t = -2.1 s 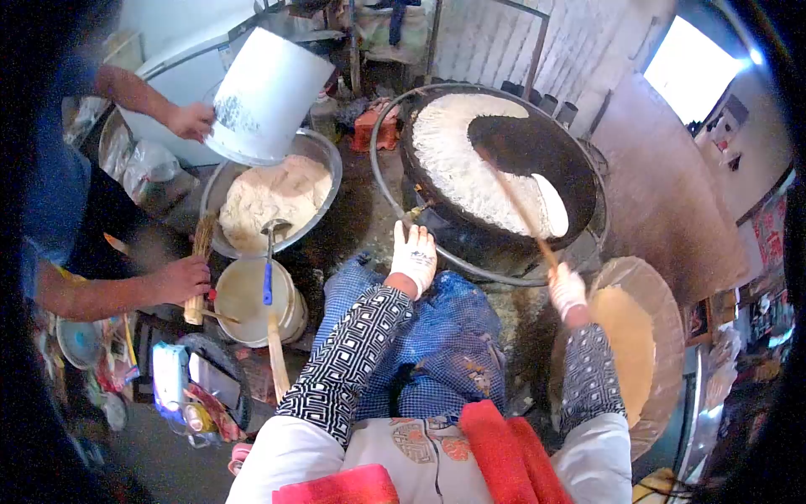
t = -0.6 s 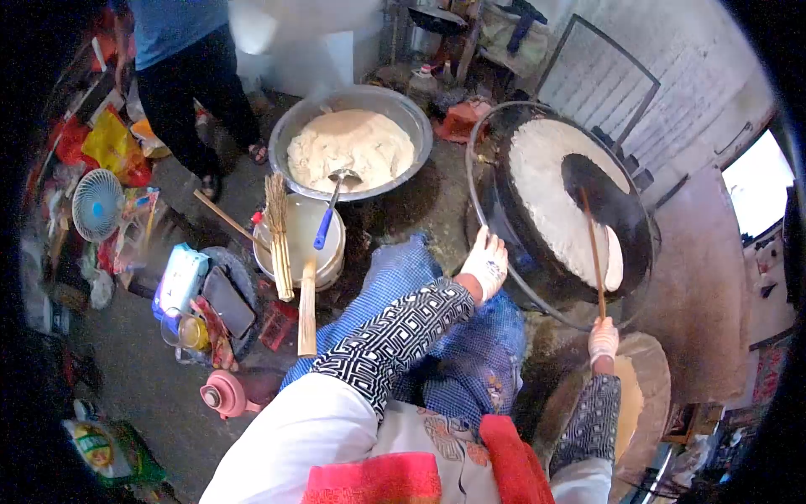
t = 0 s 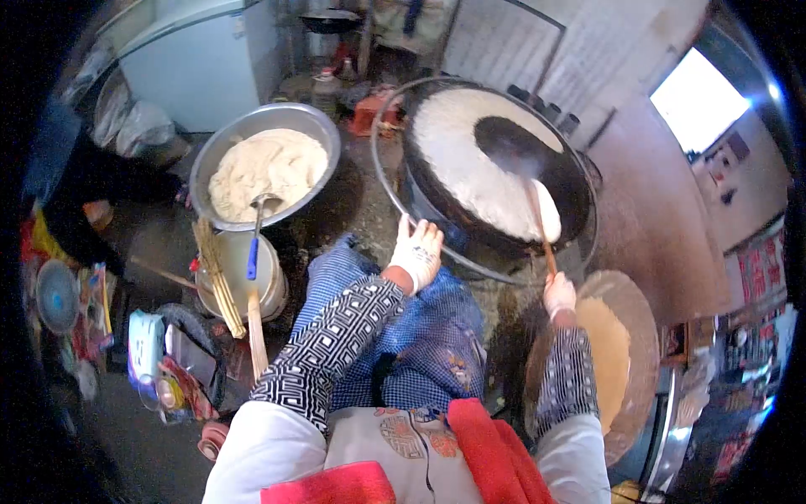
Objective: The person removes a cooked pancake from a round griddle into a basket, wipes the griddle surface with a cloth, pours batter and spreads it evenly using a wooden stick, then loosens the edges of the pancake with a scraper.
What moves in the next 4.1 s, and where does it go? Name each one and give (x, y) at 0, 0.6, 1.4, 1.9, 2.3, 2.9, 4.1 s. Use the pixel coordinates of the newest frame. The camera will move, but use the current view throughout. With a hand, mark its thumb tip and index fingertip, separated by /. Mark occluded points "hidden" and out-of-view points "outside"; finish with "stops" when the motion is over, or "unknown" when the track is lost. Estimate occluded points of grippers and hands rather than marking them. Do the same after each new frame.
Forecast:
thin wooden spreading stick: (539, 222) (525, 211) (535, 207) (550, 217) (545, 210) (541, 217) (527, 218)
round rotating griddle with ring rail: (494, 174) (485, 177) (488, 175) (494, 176) (477, 176) (470, 171) (501, 170)
left hand: (436, 258)/(434, 229) (426, 243)/(426, 231) (438, 257)/(442, 238) (422, 240)/(425, 222) (413, 228)/(412, 224) (442, 262)/(441, 247) (449, 276)/(454, 250)

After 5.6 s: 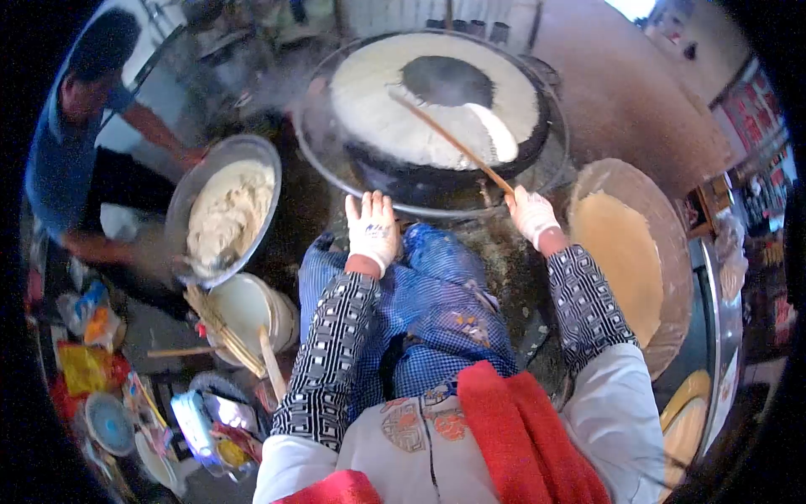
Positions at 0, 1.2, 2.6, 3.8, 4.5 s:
thin wooden spreading stick: (453, 142) (483, 150) (493, 137) (507, 130) (488, 122)
round rotating griddle with ring rail: (435, 111) (430, 121) (465, 103) (479, 109) (464, 110)
lump of white dough: (494, 131) (470, 121) (476, 111) (489, 101) (483, 91)
left hand: (392, 224)/(384, 195) (409, 219)/(407, 199) (427, 245)/(413, 212) (424, 238)/(417, 209) (373, 216)/(366, 189)
right hand: (515, 192)/(525, 197) (525, 202)/(535, 203) (536, 193)/(544, 197) (540, 186)/(546, 190) (526, 168)/(529, 170)

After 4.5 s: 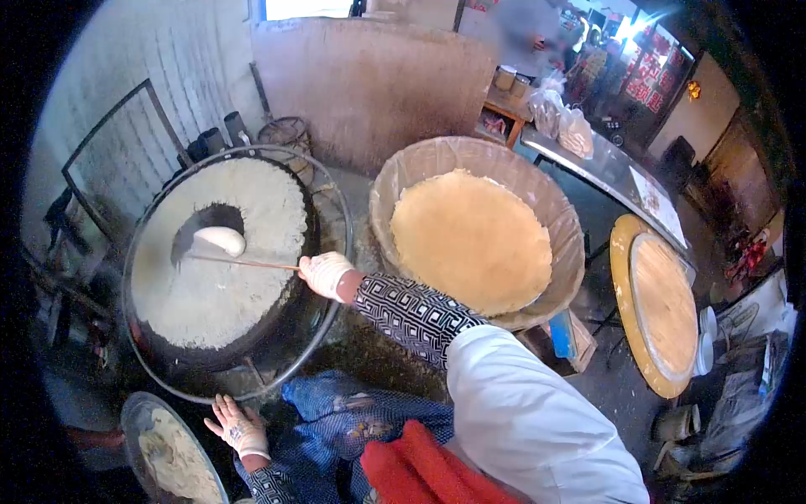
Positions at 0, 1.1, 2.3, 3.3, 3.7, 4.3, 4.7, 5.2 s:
thin wooden spreading stick: (247, 262) (245, 244) (244, 268) (215, 246) (224, 251) (210, 242) (214, 261) (237, 243)
round rotating griddle with ring rail: (227, 262) (196, 278) (222, 262) (180, 259) (185, 253) (169, 269) (175, 282) (193, 271)
lump of white dough: (220, 239) (211, 231) (223, 236) (188, 228) (190, 231) (184, 230) (193, 240) (208, 227)
left hand: (248, 415)/(224, 399) (258, 411)/(232, 398) (261, 414)/(237, 399) (247, 412)/(221, 390) (223, 419)/(198, 400) (243, 408)/(215, 386) (219, 411)/(197, 395) (200, 410)/(175, 394)
right hand: (309, 269)/(314, 265) (314, 261)/(325, 253) (314, 272)/(320, 270) (282, 268)/(290, 265) (285, 270)/(295, 265) (274, 257)/(287, 254) (282, 266)/(295, 258) (308, 259)/(318, 252)

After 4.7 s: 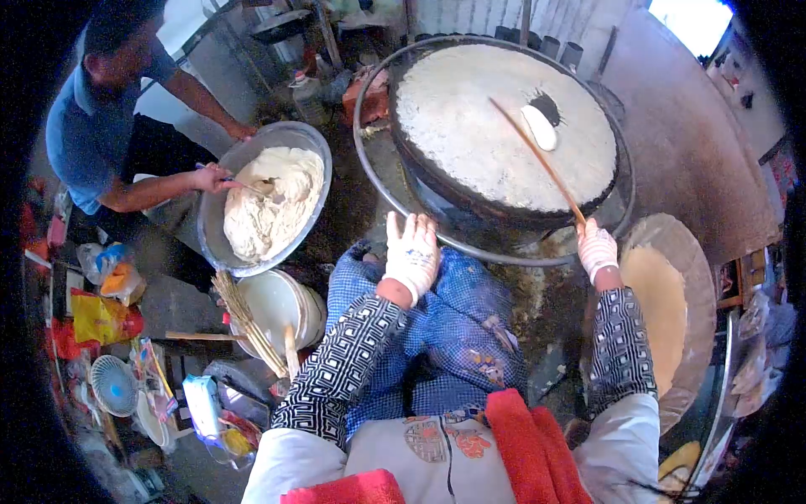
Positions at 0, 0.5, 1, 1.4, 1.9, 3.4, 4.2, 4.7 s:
thin wooden spreading stick: (539, 159) (570, 172) (579, 185) (583, 199) (577, 229) (529, 190) (512, 205) (548, 245)
round rotating griddle with ring rail: (501, 136) (514, 142) (514, 148) (514, 153) (516, 162) (515, 149) stops
metal ladle with blue handle: (239, 184) (239, 184) (239, 184) (239, 184) (239, 184) (287, 259) (293, 254) (480, 173)
lump of white dough: (539, 127) (563, 137) (567, 146) (561, 152) (584, 178) (519, 105) (494, 120) (521, 152)
left hand: (433, 250)/(428, 221) (413, 230)/(406, 199) (449, 250)/(448, 245) (409, 233)/(408, 230) (400, 225)/(399, 224) (299, 299)/(285, 283) (294, 300)/(303, 298) (465, 235)/(446, 205)
right hand: (584, 224)/(591, 229) (599, 241)/(605, 243) (604, 250)/(610, 253) (618, 261)/(615, 272) (586, 295)/(590, 278) (533, 231)/(532, 220) (521, 251)/(516, 236) (546, 306)/(540, 289)

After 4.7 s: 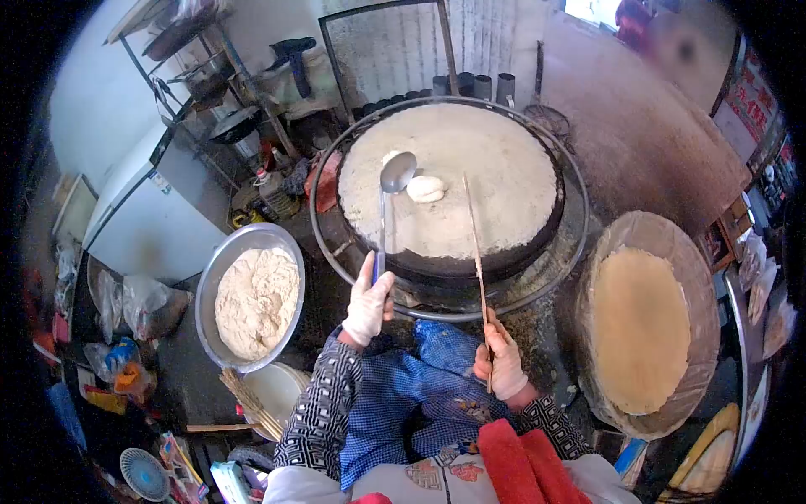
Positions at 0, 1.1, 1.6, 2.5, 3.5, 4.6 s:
thin wooden spreading stick: (479, 267) (499, 261) (460, 249) (529, 220) (518, 197) (537, 185)
metal ladle with blue handle: (384, 217) (341, 201) (268, 330) (275, 341) stops
lump of white dough: (426, 189) (349, 134) (268, 297) (282, 317) stops
left hand: (390, 277)/(373, 256) (323, 260)/(324, 280) (265, 357)/(269, 359) (401, 313)/(397, 306) (381, 304)/(381, 297) (397, 315)/(394, 302)
right hand: (491, 326)/(485, 312) (532, 336)/(528, 321) (507, 300)/(504, 288) (524, 275)/(530, 259) (537, 260)/(535, 235) (566, 240)/(562, 216)

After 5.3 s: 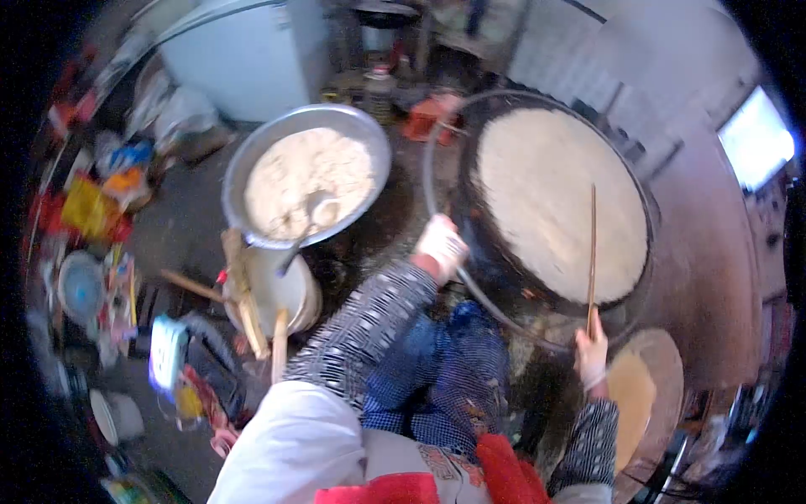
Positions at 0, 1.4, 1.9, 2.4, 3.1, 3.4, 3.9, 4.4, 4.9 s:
thin wooden spreading stick: (592, 258) (152, 293) hidden hidden hidden hidden hidden hidden hidden
long wide wooden paddle: (280, 348) (342, 284) (397, 332) (475, 392) (565, 287) (574, 325) (518, 274) (586, 323) (490, 261)
left hand: (447, 254)/(444, 255) (336, 330)/(334, 296) (375, 303)/(379, 287) (463, 401)/(480, 382) (554, 371)/(568, 350) (604, 365)/(629, 324) (534, 265)/(550, 224) (596, 334)/(630, 284) (509, 247)/(521, 205)
right hand: (584, 328)/(595, 308) (167, 419)/(142, 371) (380, 311)/(377, 284) (527, 444)/(538, 443) (552, 421)/(573, 398) (540, 452)/(555, 433) (520, 382)/(526, 360) (520, 435)/(546, 419) (498, 365)/(502, 343)

